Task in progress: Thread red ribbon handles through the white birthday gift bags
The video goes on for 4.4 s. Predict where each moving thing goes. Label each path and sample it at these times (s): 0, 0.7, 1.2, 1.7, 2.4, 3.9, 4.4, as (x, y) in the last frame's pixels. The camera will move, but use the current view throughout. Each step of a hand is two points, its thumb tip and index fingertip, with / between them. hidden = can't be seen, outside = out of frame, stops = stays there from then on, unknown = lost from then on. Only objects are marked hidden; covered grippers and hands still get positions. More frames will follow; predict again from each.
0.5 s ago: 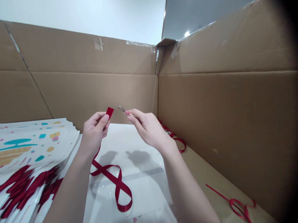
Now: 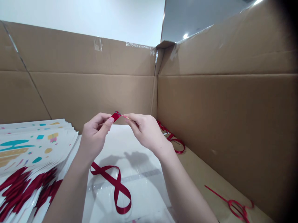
red ribbon: (116, 183) (118, 183) (120, 178) (119, 181) (123, 180) (121, 182) (124, 182)
long metal threading needle: (147, 127) (150, 129) (151, 130) (162, 126) (156, 136) (162, 126) (157, 134)
left hand: (112, 118)/(114, 121) (116, 121)/(112, 115) (119, 126)/(118, 119) (118, 125)/(116, 130) (123, 125)/(121, 128) (123, 130)/(120, 126) (123, 128)/(120, 127)
right hand: (128, 120)/(122, 120) (126, 124)/(128, 132) (128, 129)/(130, 135) (134, 124)/(128, 125) (129, 129)/(126, 133) (135, 125)/(128, 128) (125, 127)/(123, 129)

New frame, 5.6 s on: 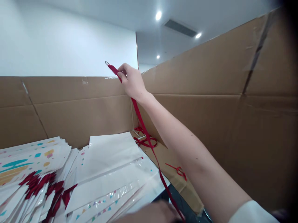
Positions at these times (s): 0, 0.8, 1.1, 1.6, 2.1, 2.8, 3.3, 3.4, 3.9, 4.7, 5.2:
red ribbon: (147, 135) (178, 153) (160, 175) (154, 186) (152, 189) (152, 189) (151, 190) (151, 190) (148, 191) (143, 193) (142, 194)
long metal threading needle: (122, 77) (169, 120) (156, 158) (172, 176) (173, 180) (174, 180) (174, 182) (173, 181) (168, 180) (154, 183) (148, 180)
white birthday gift bag: (112, 164) (116, 159) (112, 156) stops
left hand: outside (105, 166)/(108, 160) (127, 169)/(131, 164) (126, 175)/(128, 171) (126, 172)/(127, 172) (125, 170)/(129, 172) (127, 171)/(128, 175) (127, 170)/(128, 173) (125, 171)/(128, 172) (124, 172)/(127, 168) (125, 172)/(127, 168)
right hand: (120, 73)/(117, 75) (156, 110)/(155, 112) (141, 146)/(140, 149) (140, 173)/(137, 176) (140, 175)/(138, 179) (140, 175)/(137, 178) (138, 175)/(135, 179) (137, 175)/(135, 177) (131, 174)/(130, 171) (144, 177)/(141, 178) (138, 174)/(137, 177)

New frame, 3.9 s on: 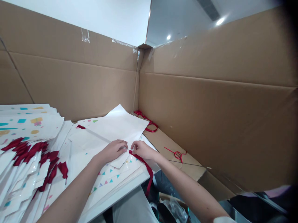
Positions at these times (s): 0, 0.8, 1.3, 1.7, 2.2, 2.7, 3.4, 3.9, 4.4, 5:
red ribbon: (149, 168) (143, 169) (143, 170) (140, 164) (146, 167) (147, 168) (145, 165) (144, 167) stops
long metal threading needle: (169, 160) (155, 162) (149, 159) (138, 155) (142, 157) (145, 158) (146, 157) (145, 158) (134, 152) (135, 155)
right hand: (132, 152)/(131, 149) (145, 156)/(142, 156) (140, 152)/(138, 155) (144, 166)/(139, 163) (154, 167)/(151, 166) (159, 176)/(158, 174) (166, 172)/(165, 171) (164, 168)/(162, 170) (137, 152)/(134, 154) (143, 159)/(137, 158)

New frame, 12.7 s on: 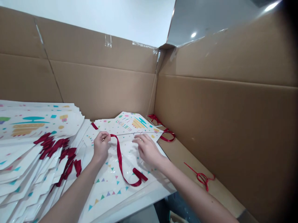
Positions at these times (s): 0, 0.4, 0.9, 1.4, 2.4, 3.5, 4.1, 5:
red ribbon: (121, 166) (119, 163) (118, 165) (120, 171) (166, 176) (153, 195) (139, 179) (144, 183)
long metal threading needle: (137, 133) (134, 131) (134, 124) (137, 137) (211, 168) (185, 199) (177, 201) (142, 172)
white birthday gift bag: (128, 142) (128, 142) (128, 142) (128, 142) (119, 146) (117, 145) (115, 145) (118, 144)
left hand: (110, 136)/(108, 136) (106, 133)/(103, 131) (108, 132)/(107, 137) (108, 133)/(107, 134) (124, 158)/(126, 153) (130, 166)/(131, 167) (130, 163)/(130, 167) (129, 162)/(130, 161)
right hand: (139, 146)/(131, 143) (122, 131)/(119, 134) (125, 126)/(121, 129) (122, 134)/(118, 137) (205, 156)/(204, 157) (144, 171)/(141, 175) (142, 171)/(138, 175) (150, 175)/(147, 175)

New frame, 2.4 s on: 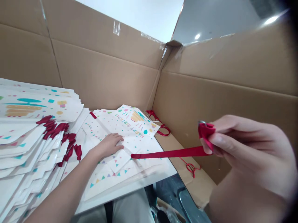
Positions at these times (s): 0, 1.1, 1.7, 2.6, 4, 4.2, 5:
red ribbon: (172, 154) (149, 178) (137, 165) (142, 168) (136, 160) stops
long metal threading needle: (212, 146) (177, 181) (170, 183) (141, 159) (146, 170) (149, 176) (156, 182)
left hand: (124, 146)/(125, 142) (129, 153)/(130, 154) (130, 150)/(128, 155) (129, 149)/(129, 150) (128, 150)/(131, 144) stops
right hand: (207, 137)/(206, 138) (142, 158)/(139, 161) (140, 158)/(137, 161) (147, 162)/(145, 161) (148, 168)/(144, 169) (146, 162)/(141, 165) (140, 159)/(141, 164)

